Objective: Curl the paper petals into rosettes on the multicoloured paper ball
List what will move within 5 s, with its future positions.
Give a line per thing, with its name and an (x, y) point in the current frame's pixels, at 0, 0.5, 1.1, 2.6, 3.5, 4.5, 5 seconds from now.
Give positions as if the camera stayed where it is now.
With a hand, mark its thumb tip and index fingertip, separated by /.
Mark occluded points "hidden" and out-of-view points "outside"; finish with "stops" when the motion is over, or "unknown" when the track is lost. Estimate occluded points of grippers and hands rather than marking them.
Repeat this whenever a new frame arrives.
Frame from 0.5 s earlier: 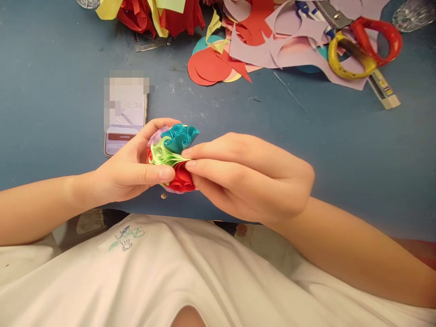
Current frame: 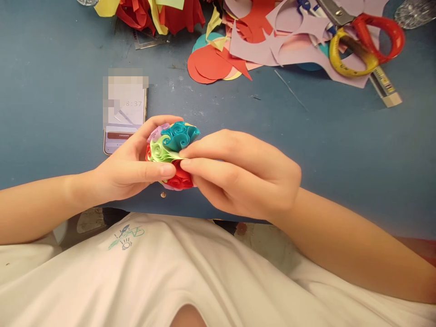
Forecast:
multicoloured paper rosette ball: (174, 155) (175, 152) (176, 152) (169, 137) (170, 140) (176, 160) (176, 156)
left hand: (177, 175)/(183, 126) (180, 176)/(183, 120) (179, 188)/(187, 124) (166, 171)/(170, 102) (173, 163)/(175, 110) (179, 166)/(182, 152) (172, 157)/(169, 158)
right hand: (199, 167)/(180, 175) (193, 157)/(183, 175) (191, 170)/(183, 179) (192, 148)/(187, 164) (190, 148)/(181, 165) (187, 150)/(165, 147) (185, 151)/(171, 136)

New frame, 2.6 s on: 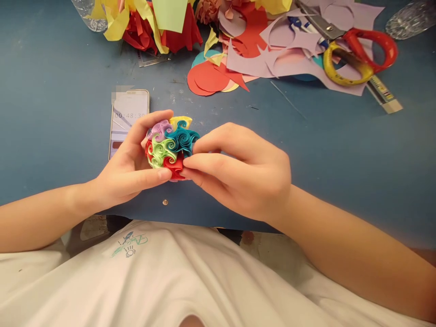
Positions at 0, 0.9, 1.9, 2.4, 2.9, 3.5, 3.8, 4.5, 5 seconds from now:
multicoloured paper rosette ball: (171, 148) (172, 150) (178, 169) (177, 165) (181, 169) stops
left hand: (168, 180)/(171, 115) (175, 172)/(176, 122) (181, 175)/(183, 162) (174, 166)/(172, 166) (178, 172)/(176, 167) (175, 169)/(172, 168) (173, 167)/(169, 167) (170, 160)/(168, 166) (174, 161)/(171, 167)
right hand: (193, 158)/(188, 173) (191, 158)/(183, 174) (188, 159)/(167, 158) (186, 160)/(172, 147) (186, 161)/(180, 171) (189, 155)/(185, 174) (190, 156)/(177, 172) (187, 157)/(175, 178) (187, 161)/(180, 165)

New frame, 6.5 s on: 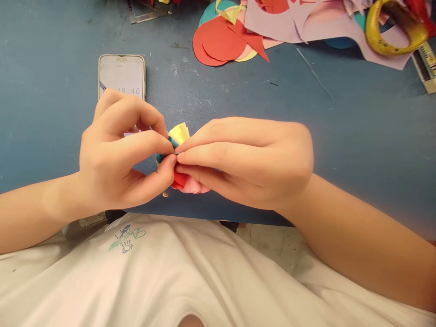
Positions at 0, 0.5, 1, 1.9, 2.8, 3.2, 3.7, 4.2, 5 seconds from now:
multicoloured paper rosette ball: (183, 159) (183, 161) (185, 159) (183, 159) (186, 149) (184, 144) (187, 145) (187, 150) (186, 140)
left hand: (165, 151)/(169, 161) (165, 155)/(166, 166) (164, 154)/(170, 165) (284, 191)/(265, 83) (174, 147)/(184, 120) (181, 138)/(194, 123) (184, 160)/(196, 114) (187, 153)/(190, 128) (186, 167)/(186, 148)
right hand: (182, 163)/(188, 186) (195, 149)/(177, 166) (204, 148)/(176, 169) (186, 154)/(172, 172) (127, 203)/(132, 158) (205, 150)/(190, 167) (198, 149)/(187, 172) (209, 139)/(197, 175) (200, 139)/(193, 164)

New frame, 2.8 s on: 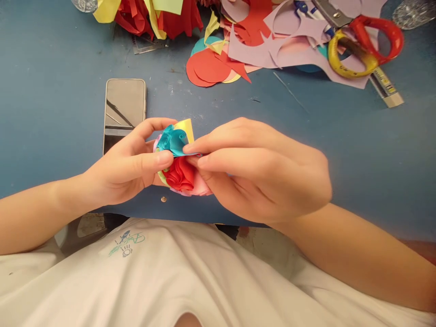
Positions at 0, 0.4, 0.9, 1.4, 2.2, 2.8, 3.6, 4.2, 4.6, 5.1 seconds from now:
left hand: (171, 155)/(180, 133) (177, 148)/(189, 135) (181, 167)/(191, 128) (183, 160)/(185, 139) (182, 173)/(182, 157) (177, 172)/(181, 160) (183, 157)/(176, 126) (180, 153)/(190, 125) (168, 165)/(194, 122) (184, 201)/(195, 109)
right hand: (131, 203)/(136, 165) (198, 158)/(185, 172) (192, 157)/(183, 176) (201, 149)/(192, 180) (193, 149)/(188, 170) (197, 149)/(183, 170) (198, 157)/(188, 176) unknown

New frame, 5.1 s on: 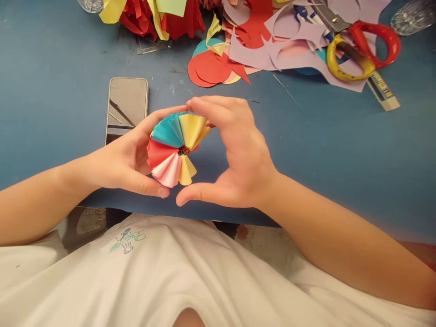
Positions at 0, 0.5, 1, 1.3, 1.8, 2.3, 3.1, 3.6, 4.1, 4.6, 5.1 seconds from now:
multicoloured paper rosette ball: (178, 149) (175, 145) (172, 154) (170, 156) (170, 164) (170, 158) (171, 154) (186, 137) (181, 144) (183, 145) (183, 156)
left hand: (183, 195)/(195, 107) (182, 183)/(185, 116) (174, 194)/(189, 125) (178, 197)/(192, 136) (184, 202)/(182, 146) (182, 194)/(184, 143) (180, 165)/(169, 131) (180, 165)/(176, 126) (178, 155)/(170, 155) (174, 155)/(171, 155) (208, 176)/(214, 142)
right hand: (171, 197)/(186, 106) (179, 155)/(184, 147) (195, 173)/(185, 159) (197, 167)/(188, 163) (183, 157)/(191, 179) (176, 146)/(177, 170) (180, 150)/(168, 145) (179, 141)/(164, 130) (186, 138)/(166, 131) (190, 143)/(180, 148) (196, 146)/(187, 162)

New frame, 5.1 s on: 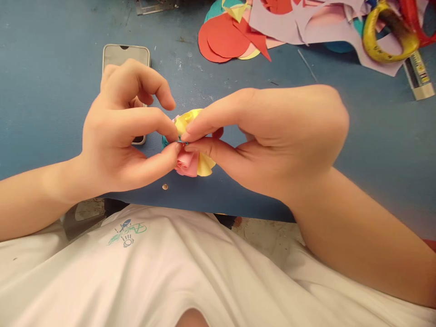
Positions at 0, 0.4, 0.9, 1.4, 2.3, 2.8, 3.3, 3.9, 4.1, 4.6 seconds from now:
multicoloured paper rosette ball: (189, 144) (188, 145) (187, 141) (190, 141) (187, 128) (190, 138) (189, 141) (186, 138) (185, 137) (184, 151)
left hand: (216, 166)/(226, 127) (187, 153)/(179, 145) (219, 138)/(213, 101) (181, 139)/(167, 149) (173, 159)/(165, 77) (190, 129)/(192, 97) (190, 144)/(196, 105) (195, 148)/(195, 104) (197, 147)/(191, 105) (197, 147)/(196, 124)
right hand: (205, 131)/(194, 150) (192, 139)/(190, 145) (196, 129)/(194, 169) (198, 130)/(194, 164) (201, 133)/(197, 142) (206, 126)/(183, 158) (206, 129)/(195, 156) (205, 127)/(202, 159) (204, 126)/(198, 157) (197, 139)/(204, 166)

